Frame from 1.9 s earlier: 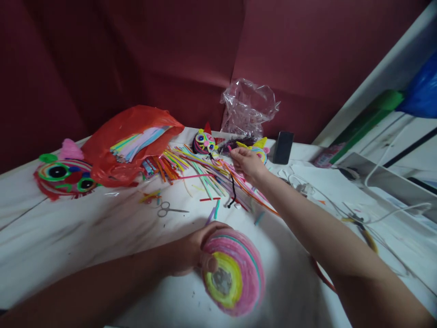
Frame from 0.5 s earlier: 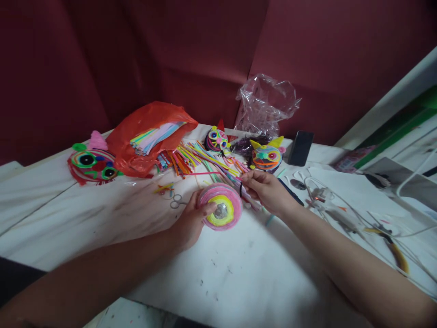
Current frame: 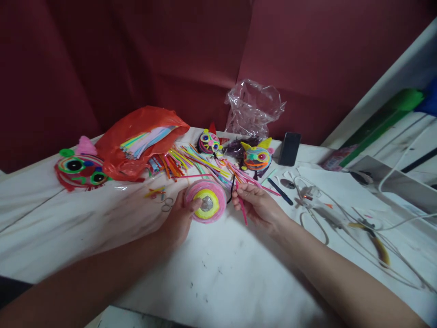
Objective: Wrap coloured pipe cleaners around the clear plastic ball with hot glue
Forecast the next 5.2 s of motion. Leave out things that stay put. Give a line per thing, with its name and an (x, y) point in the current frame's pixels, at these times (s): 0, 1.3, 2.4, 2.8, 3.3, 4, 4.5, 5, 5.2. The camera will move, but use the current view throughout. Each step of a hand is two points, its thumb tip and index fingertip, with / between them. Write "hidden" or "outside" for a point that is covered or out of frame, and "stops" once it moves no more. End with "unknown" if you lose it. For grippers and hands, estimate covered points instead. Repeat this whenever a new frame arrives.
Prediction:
ball wrapped in pink and yellow pipe cleaners: (206, 201) (209, 202) (210, 206) (210, 206) (208, 204) (208, 203) (207, 200) (211, 208) (218, 225)
short pink pipe cleaner: (243, 209) (226, 201) (228, 207) (233, 226) (226, 237) (234, 211) (239, 195) (251, 214) (244, 199)
left hand: (203, 198)/(200, 188) (211, 207)/(199, 188) (213, 209)/(198, 189) (216, 214)/(201, 189) (213, 211)/(198, 189) (210, 208)/(198, 188) (205, 202)/(196, 189) (208, 213)/(203, 192) (214, 234)/(216, 200)
right hand: (237, 192)/(236, 192) (222, 206)/(226, 211) (226, 210)/(224, 209) (230, 216)/(218, 212) (227, 223)/(214, 215) (232, 216)/(216, 209) (238, 191)/(238, 202) (241, 185)/(239, 190) (246, 179)/(244, 182)

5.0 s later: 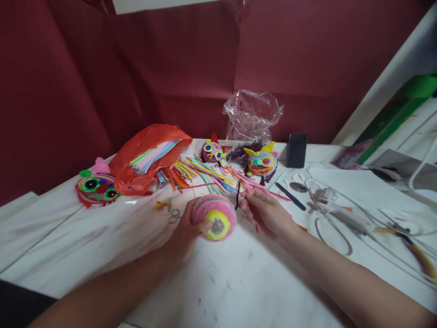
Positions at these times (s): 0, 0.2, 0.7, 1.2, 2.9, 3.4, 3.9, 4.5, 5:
ball wrapped in pink and yellow pipe cleaners: (214, 218) (222, 235) (231, 257) (230, 257) (225, 250) (226, 246) stops
short pink pipe cleaner: (255, 222) (247, 207) (265, 192) hidden hidden hidden hidden hidden hidden
left hand: (211, 223)/(206, 202) (217, 245)/(219, 209) (221, 275)/(229, 224) (218, 280)/(227, 225) (217, 273)/(225, 222) (214, 269)/(223, 219) (216, 267)/(224, 219) (217, 267)/(223, 219) (214, 277)/(226, 221)
right hand: (242, 193)/(241, 198) (247, 186)/(246, 190) (262, 173)/(265, 177) (221, 184)/(225, 179) (226, 165)/(228, 160) (219, 165)/(222, 162) (219, 165)/(221, 166) (223, 156)/(225, 153) (213, 167)/(216, 164)

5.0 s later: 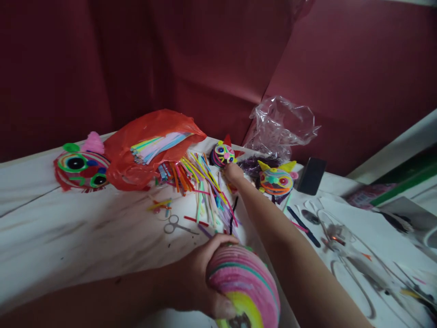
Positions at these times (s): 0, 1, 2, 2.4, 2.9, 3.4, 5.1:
ball wrapped in pink and yellow pipe cleaners: (244, 290) (244, 314) outside outside outside (245, 321) (239, 291)
long red pipe cleaner: (198, 191) (198, 191) (204, 212) (223, 184) (229, 169) (229, 171) hidden
bunch of pastel pipe cleaners: (212, 191) (212, 191) (212, 191) (212, 191) (212, 191) (212, 191) (223, 172)
left hand: outside/(239, 248) outside/(245, 259) outside/(258, 313) outside/(259, 309) outside/(252, 297) outside/(246, 265) (233, 315)/(238, 245)
right hand: (221, 172)/(223, 168) (270, 185)/(272, 192) (213, 211)/(207, 212) (230, 184)/(229, 187) (236, 171)/(234, 178) (238, 171)/(238, 180) (230, 173)/(231, 171)

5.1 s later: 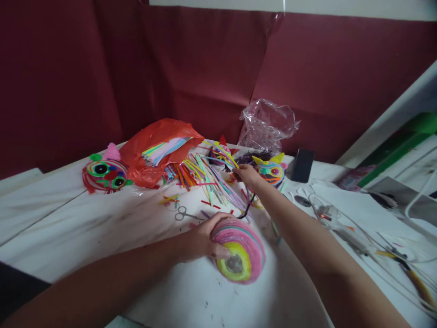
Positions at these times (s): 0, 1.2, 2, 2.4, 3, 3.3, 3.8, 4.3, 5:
ball wrapped in pink and yellow pipe cleaners: (238, 251) (238, 252) (238, 255) (239, 256) (240, 260) (243, 272) (241, 268) (241, 267) (246, 301)
bunch of pastel pipe cleaners: (222, 169) (223, 176) (224, 164) (208, 181) stops
left hand: (232, 262)/(236, 222) (230, 263)/(237, 223) (234, 270)/(238, 226) (235, 273)/(238, 226) (235, 280)/(240, 229) (232, 295)/(243, 236) (227, 294)/(240, 235) (230, 292)/(241, 233) outside/(253, 261)
right hand: (228, 168)/(229, 167) (230, 174)/(229, 176) (232, 163)/(232, 167) (223, 167)/(223, 171) (231, 174)/(234, 171) (231, 175)/(234, 172) (222, 172)/(225, 169) (218, 173)/(221, 169) (181, 207)/(184, 208)

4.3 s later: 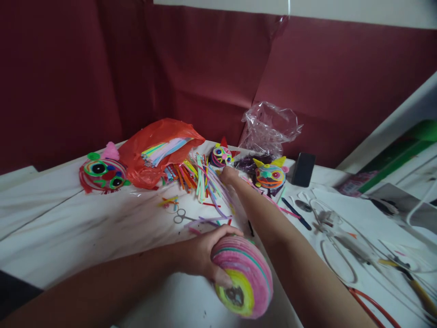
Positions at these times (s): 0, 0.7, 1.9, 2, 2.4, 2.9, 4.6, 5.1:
ball wrapped in pink and yellow pipe cleaners: (242, 275) (248, 313) (244, 312) (244, 313) (245, 313) (247, 318) hidden (277, 281)
bunch of short yellow pipe cleaner pieces: (169, 202) (173, 204) (174, 213) stops
left hand: (231, 303)/(242, 239) outside/(254, 268) outside/(252, 266) outside/(252, 267) outside/(252, 267) outside/(254, 272) unknown
right hand: (218, 175)/(221, 171) (180, 209)/(183, 211) (241, 205)/(236, 206) (239, 209)/(238, 211) (219, 204)/(217, 206) (214, 195)/(207, 195) (271, 203)/(267, 203) (300, 191)/(295, 193)

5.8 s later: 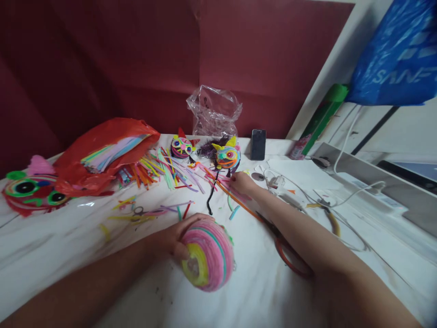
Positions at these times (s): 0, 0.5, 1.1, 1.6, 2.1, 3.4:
ball wrapped in pink and yellow pipe cleaners: (206, 254) (206, 250) (207, 249) (200, 217) (199, 215) (191, 204)
short pink pipe cleaner: hidden hidden hidden hidden (214, 162) (217, 206)
left hand: (183, 268)/(211, 222) (186, 264)/(211, 222) (188, 257)/(211, 220) (193, 219)/(197, 199) (192, 218)/(195, 198) (188, 206)/(182, 190)
right hand: (231, 183)/(230, 185) (218, 169)/(219, 174) (218, 185)/(218, 189) (202, 180)/(207, 182) (209, 164)/(211, 163) (213, 198)/(217, 200)

